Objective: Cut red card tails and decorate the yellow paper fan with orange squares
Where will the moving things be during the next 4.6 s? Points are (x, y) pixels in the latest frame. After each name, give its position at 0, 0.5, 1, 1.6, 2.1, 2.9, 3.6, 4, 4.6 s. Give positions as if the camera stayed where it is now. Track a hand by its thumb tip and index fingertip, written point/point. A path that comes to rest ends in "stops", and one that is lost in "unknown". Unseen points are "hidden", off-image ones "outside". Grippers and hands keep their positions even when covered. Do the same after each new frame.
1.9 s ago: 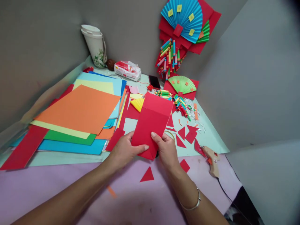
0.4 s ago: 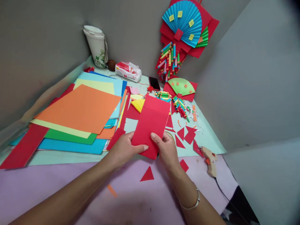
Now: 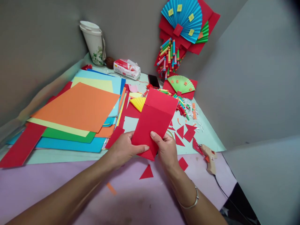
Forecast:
red swallowtail card: (155, 119) (172, 111) (156, 120) (147, 116) (141, 112) (132, 113) (132, 112) (130, 109) (128, 106)
large red card triangle: hidden (144, 153) (136, 154) stops
left hand: (148, 145)/(146, 139) (148, 147)/(145, 145) (143, 141)/(147, 131) (141, 129)/(145, 130) (137, 125)/(141, 124) (142, 132)/(140, 131) (139, 130)/(138, 130) (136, 127)/(134, 129) (136, 125)/(134, 126)
right hand: (152, 133)/(149, 132) (170, 122)/(168, 122) (158, 127)/(155, 128) (143, 141)/(146, 130) (150, 141)/(150, 130) (146, 138)/(147, 143) (196, 125)/(195, 122) (232, 129)/(241, 127) (225, 129)/(247, 127)

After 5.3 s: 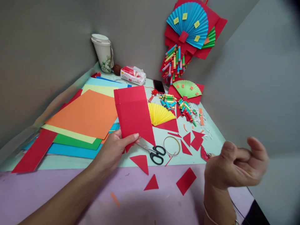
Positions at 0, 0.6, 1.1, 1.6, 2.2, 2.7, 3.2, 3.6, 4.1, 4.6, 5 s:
red swallowtail card: (134, 114) (130, 114) (126, 111) (129, 111) (134, 114) (134, 116) (134, 114) (135, 114) (133, 115) stops
black-handled scissors: (153, 152) (154, 152) (158, 156) (157, 161) (159, 159) (159, 160) (158, 158) stops
left hand: (140, 134)/(139, 133) (136, 127)/(135, 131) (131, 125)/(130, 126) (133, 126)/(132, 127) (135, 129)/(135, 130) (136, 131)/(135, 131) (136, 131)/(135, 130) (137, 131)/(136, 130) (136, 131)/(136, 130) stops
right hand: (225, 140)/(246, 135) (157, 154)/(154, 151) (164, 163)/(157, 155) (163, 171)/(153, 155) (161, 162)/(154, 156) (161, 165)/(154, 156) (160, 163)/(153, 156) (159, 162)/(153, 156) stops

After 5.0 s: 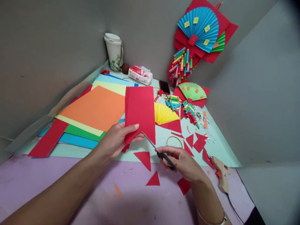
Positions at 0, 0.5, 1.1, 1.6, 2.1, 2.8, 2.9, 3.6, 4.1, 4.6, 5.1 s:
red swallowtail card: (140, 112) (140, 112) (139, 112) (140, 112) (140, 112) (140, 113) (140, 113) (140, 113) (135, 108) (127, 110) (123, 112)
black-handled scissors: (161, 154) (161, 154) (161, 154) (161, 154) (161, 154) (161, 155) (161, 154) (160, 154) (160, 154) (148, 149) (145, 151)
left hand: (140, 126)/(141, 127) (139, 126)/(141, 127) (138, 126)/(141, 127) (139, 126)/(141, 127) (140, 127)/(141, 127) (140, 127)/(141, 126) (140, 127)/(141, 126) (139, 128)/(141, 127) (137, 124)/(139, 121) (134, 123)/(134, 118) (135, 124)/(134, 117)
right hand: (161, 158)/(155, 151) (162, 158)/(155, 150) (162, 160)/(155, 151) (161, 158)/(155, 151) (162, 158)/(155, 151) (162, 159)/(155, 151) (162, 159)/(155, 151) (161, 158)/(156, 150) (160, 159)/(155, 150) (149, 159)/(147, 144) (145, 158)/(144, 143)

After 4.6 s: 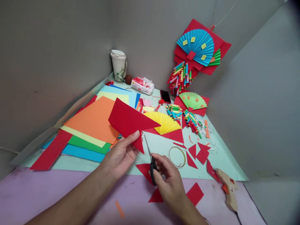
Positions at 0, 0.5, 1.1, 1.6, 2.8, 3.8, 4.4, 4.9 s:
red swallowtail card: (131, 121) (128, 123) (129, 124) (129, 125) (129, 125) (124, 124) (126, 122) (149, 131)
black-handled scissors: (152, 161) (148, 164) (146, 164) (147, 164) (145, 167) (144, 168) (157, 153) (165, 163)
left hand: (138, 134)/(138, 129) (139, 135)/(138, 128) (138, 135)/(136, 133) (140, 136)/(138, 133) (140, 137)/(139, 134) (138, 135)/(139, 137) (144, 136)/(141, 133) (156, 151)/(153, 149)
right hand: (153, 172)/(150, 156) (149, 171)/(147, 155) (148, 173)/(147, 156) (148, 174)/(147, 157) (148, 174)/(147, 157) (146, 176)/(145, 159) (163, 160)/(158, 151) (170, 151)/(165, 148)

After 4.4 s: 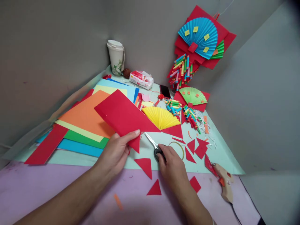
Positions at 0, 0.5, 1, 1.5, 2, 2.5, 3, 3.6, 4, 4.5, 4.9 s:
red swallowtail card: (123, 116) (147, 126) (161, 127) (166, 123) (145, 139) (153, 165) (154, 164) (154, 166) (152, 165) stops
black-handled scissors: (156, 148) (163, 158) stops
left hand: (142, 131)/(139, 127) (154, 146)/(151, 144) (155, 152)/(151, 146) (150, 149)/(146, 146) (141, 125)/(144, 125) (156, 141)/(158, 147) (153, 142)/(149, 147) (154, 148)/(149, 149) (153, 145)/(149, 145) (151, 141)/(150, 144) (152, 141)/(148, 145)
right hand: (161, 155)/(157, 146) (169, 146)/(164, 143) (167, 146)/(165, 150) (168, 144)/(166, 146) (156, 154)/(154, 156) (167, 146)/(165, 153) (166, 147)/(167, 155) stops

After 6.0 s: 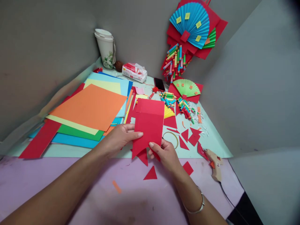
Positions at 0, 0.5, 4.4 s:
red swallowtail card: (149, 126) (141, 133) (136, 131)
left hand: (145, 132)/(144, 130) (138, 120)/(141, 121) (134, 119)/(136, 117)
right hand: (149, 143)/(150, 149) (146, 149)/(145, 155) unknown

